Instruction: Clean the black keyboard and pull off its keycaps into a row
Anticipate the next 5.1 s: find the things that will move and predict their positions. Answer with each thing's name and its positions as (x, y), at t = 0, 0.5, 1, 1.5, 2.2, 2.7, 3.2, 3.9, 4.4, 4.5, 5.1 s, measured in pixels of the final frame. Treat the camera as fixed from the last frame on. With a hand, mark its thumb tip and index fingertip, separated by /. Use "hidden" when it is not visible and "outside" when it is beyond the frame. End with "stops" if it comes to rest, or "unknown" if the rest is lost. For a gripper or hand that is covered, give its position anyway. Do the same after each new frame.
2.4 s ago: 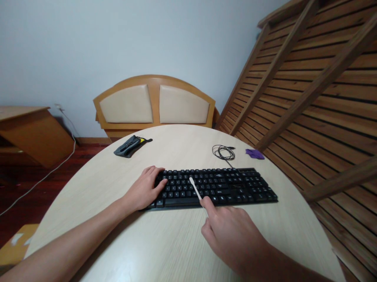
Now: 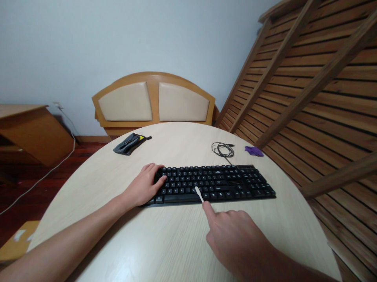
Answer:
white toothbrush: (205, 205) (198, 201) (196, 197) (196, 188) (193, 184) (188, 179) (196, 188) (198, 188) (189, 185) stops
right hand: (216, 226)/(203, 205) (211, 220)/(198, 199) (208, 211)/(194, 193) (202, 198)/(195, 187) (202, 194)/(191, 182) (194, 188)/(185, 175) (206, 200)/(196, 186) (209, 201)/(199, 186) (200, 199)/(188, 184) (199, 200)/(187, 184) (194, 199)/(186, 185)

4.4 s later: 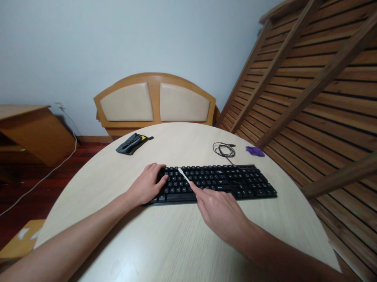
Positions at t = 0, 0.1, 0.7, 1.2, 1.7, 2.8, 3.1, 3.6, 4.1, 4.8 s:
white toothbrush: (191, 184) (190, 184) (189, 186) (192, 193) (196, 203) (191, 203) (190, 203) (187, 203) (185, 195) (186, 190)
right hand: (202, 198)/(190, 183) (201, 199)/(189, 183) (197, 198)/(188, 184) (203, 208)/(192, 191) (214, 226)/(198, 209) (203, 223)/(193, 206) (200, 221)/(190, 204) (195, 223)/(187, 206) (192, 210)/(184, 193) (190, 202)/(184, 186)

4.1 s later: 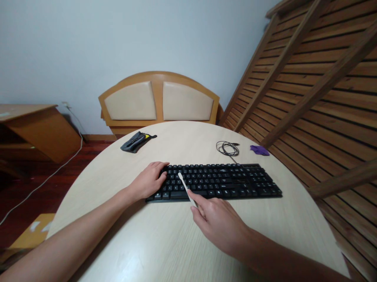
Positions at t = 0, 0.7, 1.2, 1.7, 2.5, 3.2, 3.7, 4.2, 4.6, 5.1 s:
white toothbrush: (188, 193) (190, 188) (187, 188) (185, 192) (188, 200) (183, 206) (182, 206) (187, 182) (173, 170) (154, 158)
left hand: (166, 172)/(171, 165) (165, 172)/(170, 166) (164, 172)/(170, 166) (165, 172)/(170, 165) (164, 172)/(170, 166) (162, 169)/(168, 164) (155, 165)/(160, 165) (190, 186)/(190, 198) (176, 166)/(173, 176) (156, 159)/(156, 165)
right hand: (195, 207)/(187, 191) (193, 199)/(188, 184) (190, 200)/(185, 185) (191, 206)/(182, 191) (199, 218)/(189, 204) (194, 226)/(183, 209) (193, 224)/(182, 208) (192, 197)/(189, 187) (191, 203)/(185, 182) (209, 203)/(204, 164)

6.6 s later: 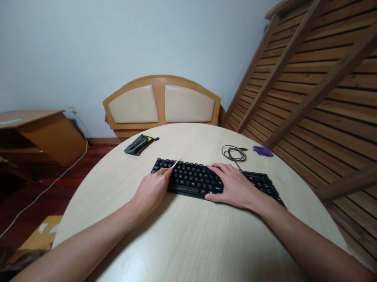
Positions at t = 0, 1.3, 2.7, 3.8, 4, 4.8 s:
white toothbrush: (169, 171) (166, 168) (162, 168) (161, 171) (162, 170) (158, 166)
left hand: (165, 177)/(173, 170) (162, 175)/(170, 168) (159, 175)/(163, 170) (158, 176)/(161, 175) (158, 176)/(161, 175) (157, 173)/(160, 172)

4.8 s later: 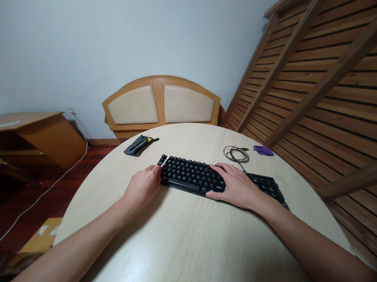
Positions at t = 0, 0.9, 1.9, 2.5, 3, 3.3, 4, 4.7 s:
white toothbrush: (158, 166) (156, 166) (155, 167) (168, 170) (167, 173) (169, 173) (170, 175) (174, 172)
left hand: (158, 174)/(160, 172) (152, 170)/(155, 168) (152, 173)/(152, 172) (163, 178)/(167, 173) (162, 181)/(166, 178) (164, 180)/(168, 175) (165, 183)/(169, 180) (166, 181)/(175, 171)

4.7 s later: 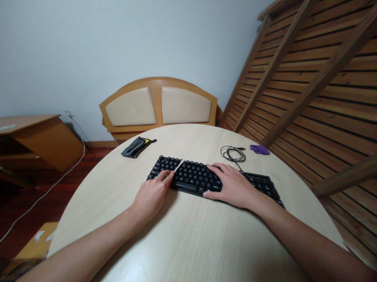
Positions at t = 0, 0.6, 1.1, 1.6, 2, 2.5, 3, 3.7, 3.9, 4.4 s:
white toothbrush: (173, 173) (173, 176) (176, 175) (173, 180) (171, 183) (169, 181) (169, 183) (166, 187) (166, 187) (164, 175)
left hand: (165, 182)/(173, 172) (166, 187)/(172, 177) (169, 187)/(177, 176) (166, 189)/(172, 181) (163, 191)/(169, 184) (161, 191)/(169, 183) (162, 193)/(169, 185) (156, 196)/(161, 196) (155, 198)/(160, 197) (157, 185)/(160, 182)

